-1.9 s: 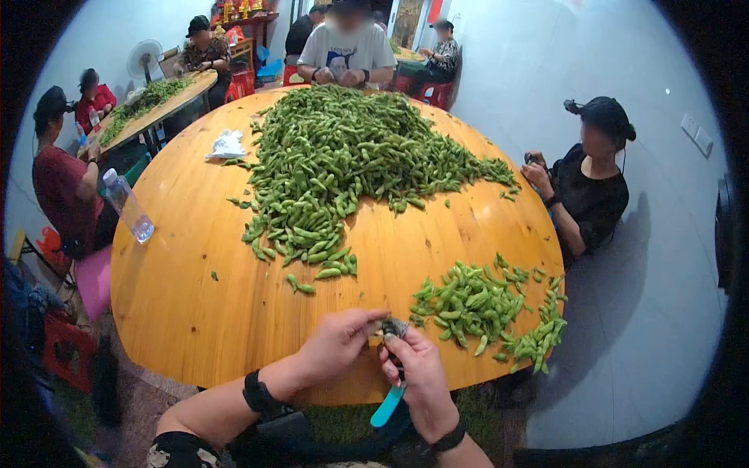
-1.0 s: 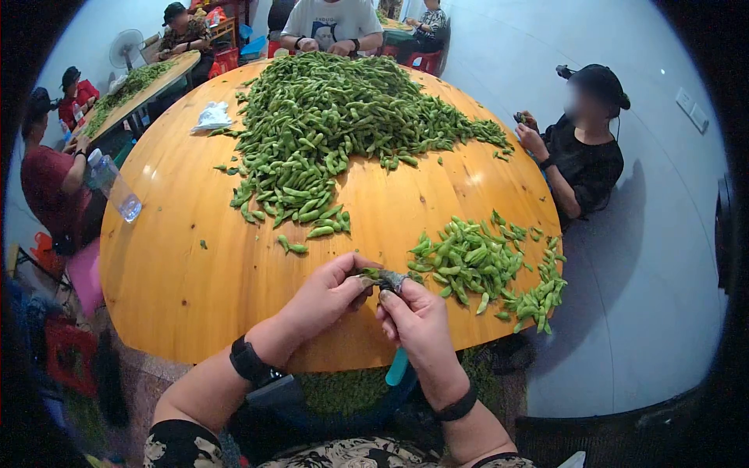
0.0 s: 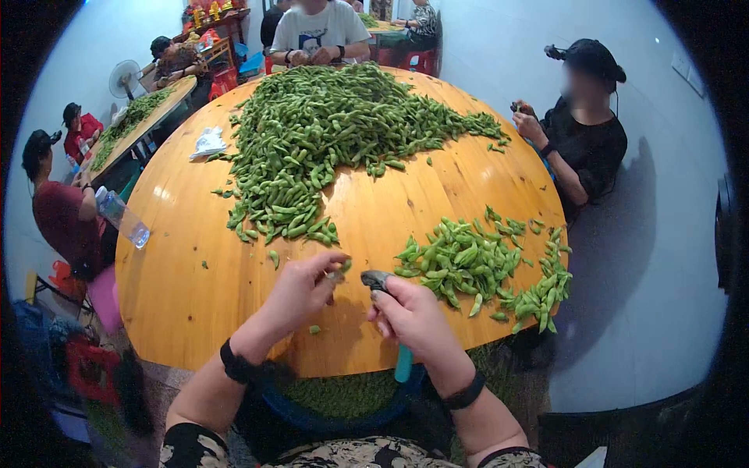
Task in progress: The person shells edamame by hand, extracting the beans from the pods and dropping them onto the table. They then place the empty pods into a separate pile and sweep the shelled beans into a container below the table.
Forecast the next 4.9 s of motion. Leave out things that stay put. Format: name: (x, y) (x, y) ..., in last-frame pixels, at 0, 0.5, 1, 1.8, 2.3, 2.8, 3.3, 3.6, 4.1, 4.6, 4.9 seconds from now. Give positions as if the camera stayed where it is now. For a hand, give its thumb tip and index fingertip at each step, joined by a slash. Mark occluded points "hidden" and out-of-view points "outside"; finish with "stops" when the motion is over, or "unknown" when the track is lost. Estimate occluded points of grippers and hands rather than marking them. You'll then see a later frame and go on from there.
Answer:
small knife with turquoise handle: (405, 351) (385, 353) (376, 353) (373, 347) (372, 347) (383, 360) (380, 360) (402, 358) (386, 365) (402, 360) (452, 352)
green edamame pod: (342, 268) (353, 284) (354, 281) (339, 272) (336, 272) (348, 290) (350, 289) (373, 287) (360, 295) (363, 294) hidden
left hand: (338, 276)/(343, 266) (351, 293)/(358, 266) (349, 290)/(356, 271) (332, 272)/(340, 266) (329, 270)/(343, 267) (338, 280)/(356, 280) (336, 282)/(354, 277) (336, 285)/(355, 267) (346, 298)/(362, 270) (345, 300)/(367, 286) (331, 304)/(351, 294)
right hand: (378, 294)/(369, 295) (366, 295)/(357, 304) (365, 290)/(355, 290) (352, 285)/(342, 281) (352, 286)/(342, 281) (365, 300)/(356, 296) (364, 299)/(355, 294) (384, 299)/(376, 289) (361, 306)/(352, 298) (384, 301)/(378, 291) (435, 294)/(427, 289)

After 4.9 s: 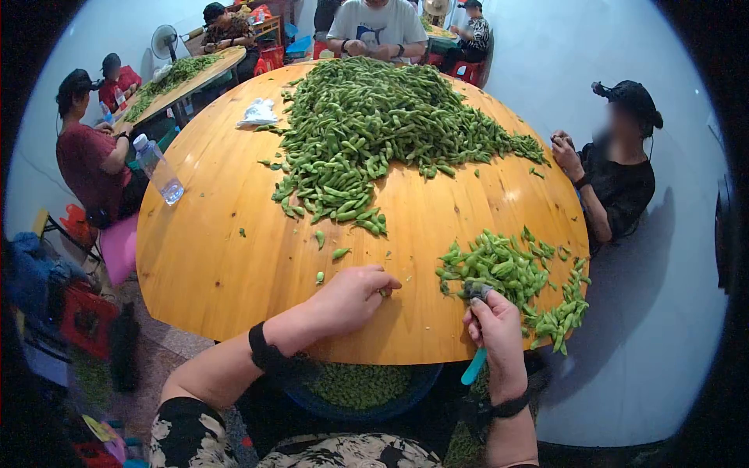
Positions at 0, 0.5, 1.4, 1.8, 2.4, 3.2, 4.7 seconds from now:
small knife with turquoise handle: (480, 356) (477, 359) (436, 357) (425, 355) (432, 356) (436, 344) (425, 365)
green edamame pod: hidden hidden (418, 279) (407, 277) (408, 281) (411, 276) (398, 289)
left hand: (376, 293)/(396, 286) (345, 220)/(347, 213) (402, 292)/(414, 269) (398, 290)/(403, 272) (399, 295)/(406, 278) (396, 276)/(406, 267) (384, 287)/(392, 292)
right hand: (475, 299)/(467, 293) (469, 305)/(459, 296) (425, 297)/(415, 300) (414, 294)/(405, 291) (419, 298)/(406, 292) (426, 286)/(418, 281) (417, 304)/(408, 300)

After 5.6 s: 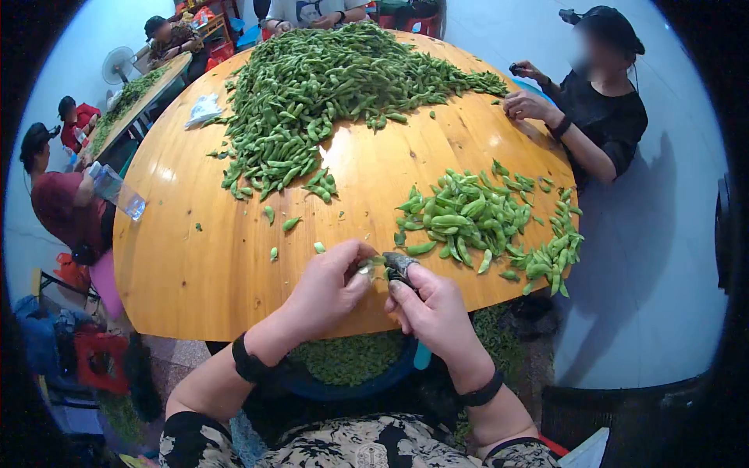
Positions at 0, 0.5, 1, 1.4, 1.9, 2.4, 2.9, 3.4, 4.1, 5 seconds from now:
small knife with turquoise handle: (424, 346) (404, 358) (452, 327) (445, 331) (400, 328) (390, 320) (390, 326) (385, 327) (450, 327) (405, 311)
green edamame pod: (377, 264) (368, 289) (420, 249) hidden hidden hidden hidden hidden hidden hidden
green edamame pod: (290, 223) (290, 223) (290, 223) (295, 225) (362, 249) (360, 246) (360, 256) (352, 256) hidden hidden
small green edamame pod: (269, 214) (269, 214) (269, 214) (269, 214) (269, 214) (269, 214) (269, 214) (269, 214) (270, 217) (362, 240)
left hand: (369, 271)/(371, 259) (362, 300)/(369, 273) (315, 291)/(320, 281) (289, 233)/(290, 223) (354, 249)/(361, 241) (353, 249)/(358, 242) (354, 260)/(357, 247) (345, 254)/(349, 242) (261, 217)/(258, 208) (354, 239)/(361, 225)
right hand: (395, 287)/(387, 272) (380, 299)/(368, 290) (443, 265)/(435, 250) (424, 267)/(414, 246) (376, 263)/(363, 263) (370, 255)/(360, 254) (373, 263)/(363, 261) (361, 264)/(351, 261) (430, 262)/(422, 251) (374, 250)/(366, 256)

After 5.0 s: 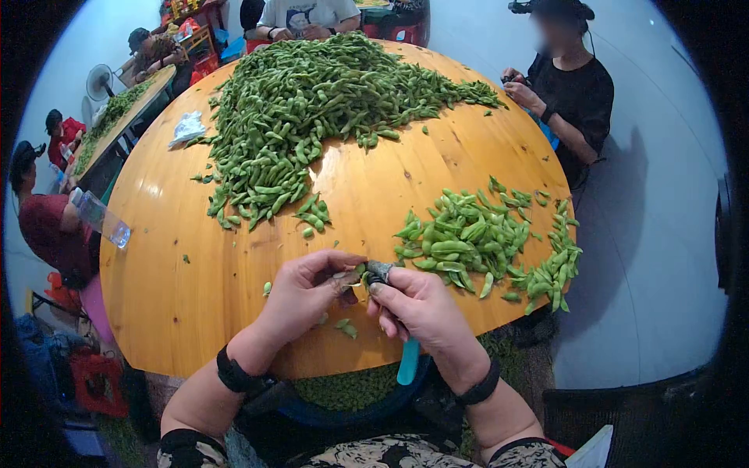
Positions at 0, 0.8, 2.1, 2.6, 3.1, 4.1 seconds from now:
small knife with turquoise handle: (411, 349) (399, 355) (397, 357) (391, 356) (400, 354) (399, 363)
small green edamame pod: (362, 275) (355, 282) (353, 284) (347, 283) (358, 280) (352, 291)
left hand: (353, 275)/(360, 259) (357, 283)/(350, 273) (354, 283)/(352, 276) (338, 280)/(336, 275) (351, 282)/(359, 264) (343, 286)/(352, 281)
right hand: (375, 288)/(367, 294) (366, 290)/(353, 283) (371, 289)/(359, 289) (362, 291)/(350, 287) (376, 286)/(365, 279) (372, 302)/(362, 301)

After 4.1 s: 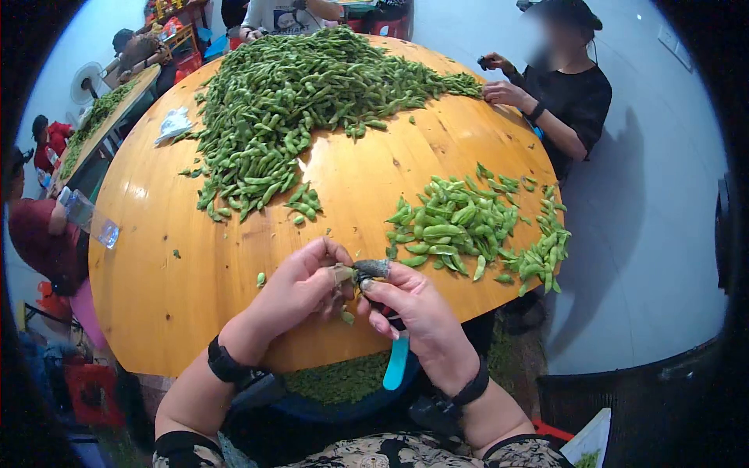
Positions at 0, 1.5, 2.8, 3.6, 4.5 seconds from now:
small knife with turquoise handle: (399, 345) (479, 313) (417, 316) (419, 312) (396, 307)
small pale green edamame piece: (261, 280) (260, 281) (331, 252) hidden hidden
green edamame pod: hidden hidden hidden (311, 212) (342, 233)
left hand: (339, 270)/(347, 266) (266, 280)/(266, 268) (324, 250)/(331, 243) (306, 226)/(311, 215) (335, 245)/(346, 218)
right hand: (369, 285)/(359, 284) (458, 251)/(447, 235) (391, 252)/(378, 249) (378, 252)/(364, 247) (363, 244)/(352, 249)

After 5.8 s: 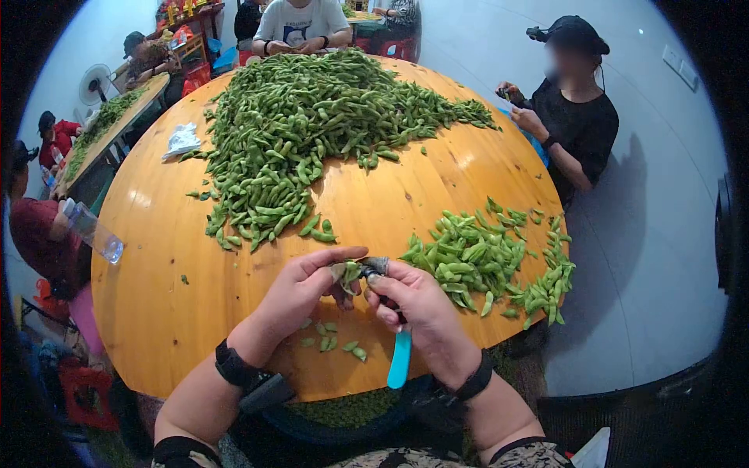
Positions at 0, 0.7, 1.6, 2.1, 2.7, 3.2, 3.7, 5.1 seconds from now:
small knife with turquoise handle: (403, 340) (395, 353) (400, 352) (460, 313) (428, 382) (408, 344) (404, 348) (399, 343)
green edamame pod: (351, 273) (350, 279) (351, 280) (437, 234) (399, 227) stops
green edamame pod: hidden hidden hidden hidden (313, 226) (362, 265) (364, 279) (344, 264)
left hand: (345, 273)/(362, 257) (331, 267)/(345, 270) (336, 277)/(353, 278) (331, 277)/(352, 272) (313, 249)/(321, 229) (357, 275)/(363, 255) (356, 283)/(366, 267) (348, 268)/(354, 263)
right hand: (376, 276)/(365, 278) (362, 290)/(350, 286) (372, 295)/(360, 287) (456, 249)/(445, 239) (366, 329)/(358, 320) (379, 283)/(371, 287) (380, 284)/(374, 291) (364, 279)/(353, 280)

